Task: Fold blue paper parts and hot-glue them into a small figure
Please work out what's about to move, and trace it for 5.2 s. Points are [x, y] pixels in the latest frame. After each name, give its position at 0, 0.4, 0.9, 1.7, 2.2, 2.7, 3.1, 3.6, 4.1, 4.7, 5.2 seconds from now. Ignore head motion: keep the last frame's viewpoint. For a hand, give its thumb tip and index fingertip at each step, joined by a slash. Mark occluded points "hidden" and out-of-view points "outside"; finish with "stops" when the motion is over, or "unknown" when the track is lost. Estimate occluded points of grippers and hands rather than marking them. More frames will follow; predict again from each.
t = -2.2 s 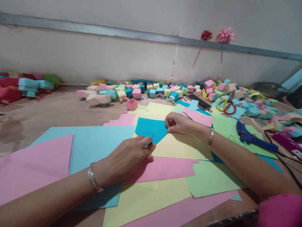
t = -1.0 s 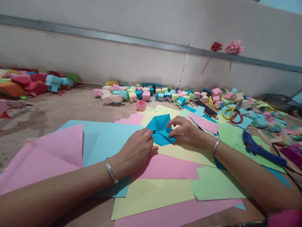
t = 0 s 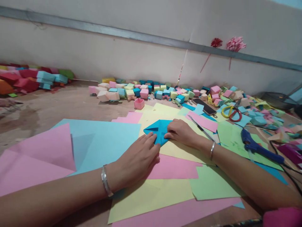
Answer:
blue folded origami paper: [159, 132] [159, 132] [159, 132] [159, 131] [159, 131] [165, 132] [165, 134] [159, 137] [157, 131] [160, 130] [160, 130]
left hand: [157, 154]/[159, 156] [155, 156]/[156, 157] [156, 156]/[156, 159] [158, 154]/[160, 151] [159, 154]/[160, 151] [162, 157]/[157, 156] [161, 154]/[154, 153] [161, 159]/[153, 152] [154, 150]/[150, 151] [157, 151]/[161, 150] [160, 156]/[160, 148]
right hand: [162, 137]/[170, 136] [162, 137]/[170, 134] [161, 135]/[170, 133] [161, 135]/[169, 134] [166, 138]/[173, 130] [177, 121]/[167, 121] [175, 133]/[170, 132] [171, 145]/[165, 142] [169, 142]/[167, 142] [164, 133]/[172, 134] [165, 135]/[173, 135]

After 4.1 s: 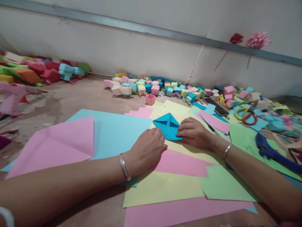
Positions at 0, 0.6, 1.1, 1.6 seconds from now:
left hand: [165, 145]/[160, 145] [168, 145]/[171, 145] [170, 151]/[169, 143] [170, 147]/[174, 143]
right hand: [180, 139]/[178, 138] [174, 129]/[182, 131] stops

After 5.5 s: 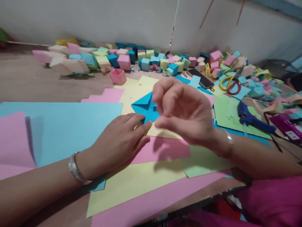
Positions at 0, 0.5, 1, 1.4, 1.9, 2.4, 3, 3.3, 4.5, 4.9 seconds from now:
blue folded origami paper: [148, 108] [148, 109] [141, 113] [140, 113] [141, 117] stops
left hand: [148, 135]/[151, 129] [147, 137]/[148, 131] [137, 126]/[138, 127] [130, 123]/[132, 127] [129, 141]/[135, 141] [133, 143]/[141, 132] [135, 146]/[143, 129] stops
right hand: [153, 112]/[158, 110] [164, 109]/[155, 111] [153, 123]/[155, 123] [150, 125]/[151, 124] [156, 116]/[152, 119] [154, 120]/[154, 123] [154, 121]/[152, 123] [150, 125]/[151, 128] [148, 130]/[151, 136] [149, 129]/[151, 133]

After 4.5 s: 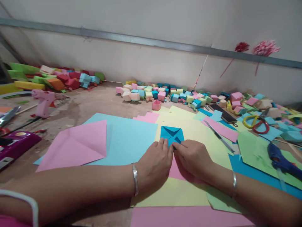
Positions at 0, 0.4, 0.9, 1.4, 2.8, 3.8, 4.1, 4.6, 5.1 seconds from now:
left hand: [167, 159]/[172, 146] [168, 159]/[172, 146] [167, 159]/[172, 145] [167, 159]/[173, 146] [166, 155]/[168, 156] [164, 150]/[162, 155] [166, 144]/[162, 152] [165, 144]/[164, 150] [166, 150]/[169, 154]
right hand: [179, 147]/[179, 154] [178, 147]/[178, 151] [178, 144]/[178, 148] [177, 143]/[177, 148] [177, 148]/[180, 150] [177, 152]/[180, 158] [177, 149]/[183, 155] [176, 148]/[182, 153] [182, 157]/[178, 158]

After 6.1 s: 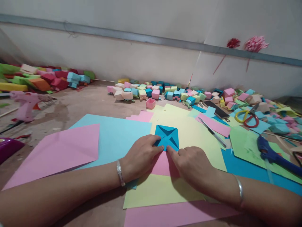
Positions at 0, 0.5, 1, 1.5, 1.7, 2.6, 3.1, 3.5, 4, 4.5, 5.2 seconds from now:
blue folded origami paper: [167, 137] [166, 137] [166, 138] [166, 137] [165, 138] [165, 137] [162, 133] [162, 133] [162, 134] [161, 135] [163, 139]
left hand: [162, 149]/[163, 153] [159, 150]/[163, 152] [154, 149]/[157, 154] [155, 151]/[155, 157] [153, 156]/[153, 162] [155, 148]/[159, 149] [155, 146]/[156, 149] [156, 149]/[158, 151] [157, 149]/[158, 153] [158, 144]/[159, 147] [155, 138]/[159, 137]
right hand: [178, 155]/[172, 153] [179, 156]/[177, 160] [178, 165]/[174, 170] [174, 157]/[170, 156] [174, 157]/[170, 157] [172, 147]/[175, 150] [171, 139]/[173, 142] [171, 140]/[172, 144] [176, 149]/[172, 147] [171, 142]/[172, 147] [171, 140]/[170, 138]

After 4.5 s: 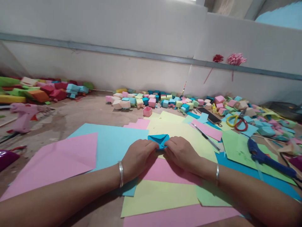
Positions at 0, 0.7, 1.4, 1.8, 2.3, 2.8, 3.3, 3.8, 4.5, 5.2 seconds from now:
blue folded origami paper: [159, 141] [160, 145] [162, 142] [158, 145] [158, 139] [159, 141] [161, 140] [159, 136] [159, 137] [163, 135]
left hand: [155, 150]/[156, 153] [153, 144]/[157, 143] [153, 138]/[152, 129] [153, 134]/[152, 127] [159, 144]/[160, 137] [162, 146]/[163, 140] [164, 146]/[162, 143] [159, 142]/[158, 138] [159, 141]/[157, 140] [158, 139]/[157, 142]
right hand: [169, 148]/[170, 152] [168, 146]/[167, 144] [169, 147]/[167, 148] [167, 153]/[164, 153] [166, 148]/[168, 147] [166, 144]/[172, 145] [167, 142]/[173, 143] [169, 140]/[173, 142] [168, 144]/[171, 135] [170, 138]/[172, 141]

